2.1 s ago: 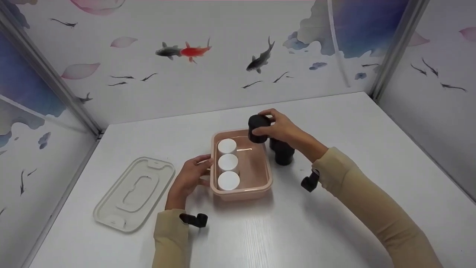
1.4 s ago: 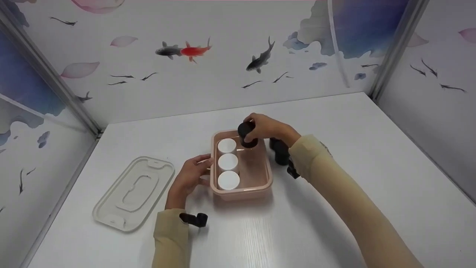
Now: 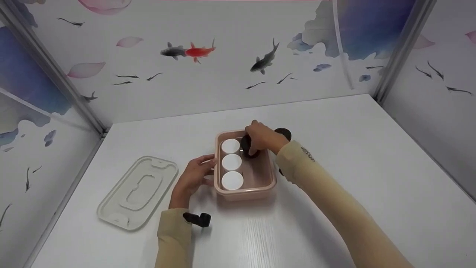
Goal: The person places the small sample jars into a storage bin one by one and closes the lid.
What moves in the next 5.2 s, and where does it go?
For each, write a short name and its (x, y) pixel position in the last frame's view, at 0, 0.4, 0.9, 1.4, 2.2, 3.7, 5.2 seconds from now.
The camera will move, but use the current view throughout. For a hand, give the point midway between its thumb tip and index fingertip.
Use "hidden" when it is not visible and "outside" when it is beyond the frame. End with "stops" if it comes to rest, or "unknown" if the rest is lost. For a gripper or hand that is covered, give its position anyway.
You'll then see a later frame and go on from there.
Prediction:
black sample jar: (287, 157) (287, 157) (287, 157) (287, 157) (287, 157) (287, 154) (283, 145)
right hand: (251, 146) (251, 146) (251, 143) (251, 140) (280, 139) (292, 151) (285, 140)

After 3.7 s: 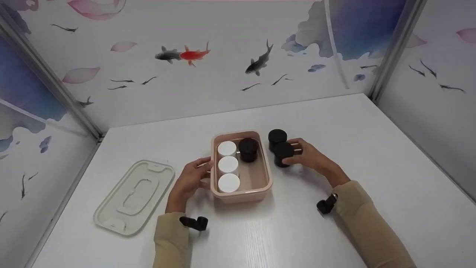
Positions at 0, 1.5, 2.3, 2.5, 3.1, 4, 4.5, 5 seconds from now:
black sample jar: (283, 155) (278, 146) (266, 152) (263, 152) (252, 152) (248, 159) (248, 161) (249, 164)
right hand: (288, 152) (281, 142) (268, 148) (266, 149) (255, 149) (248, 158) (249, 161) (250, 165)

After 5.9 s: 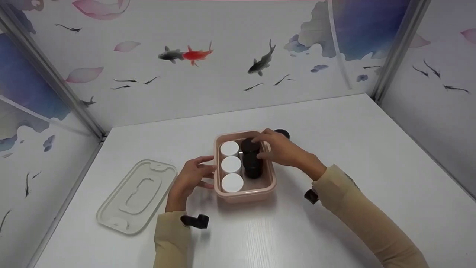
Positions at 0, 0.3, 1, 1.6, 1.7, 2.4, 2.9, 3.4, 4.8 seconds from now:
black sample jar: (282, 136) (282, 136) (282, 136) (282, 136) (282, 136) (280, 140) (280, 137) (277, 132) (256, 147)
right hand: (259, 150) (264, 143) (281, 128) (286, 131) (286, 132) (283, 137) (283, 134) (281, 128) (256, 146)

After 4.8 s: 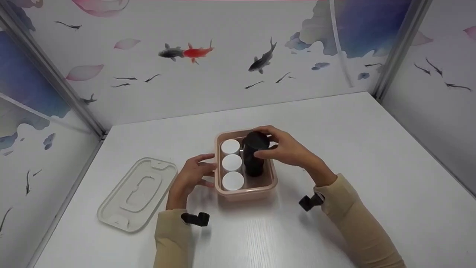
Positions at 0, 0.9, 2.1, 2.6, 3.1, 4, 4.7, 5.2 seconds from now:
black sample jar: (257, 145) (258, 165) (257, 173) (256, 175) stops
off-white plastic bin lid: (138, 194) (138, 194) (138, 194) (138, 194) (138, 194) (138, 194) (140, 195) (147, 186)
left hand: (220, 160) (220, 160) (220, 160) (221, 160) (220, 160) (156, 166) (116, 197) (120, 187)
right hand: (257, 144) (258, 164) (259, 176) (259, 177) (257, 177) (195, 182) (171, 203) (169, 190)

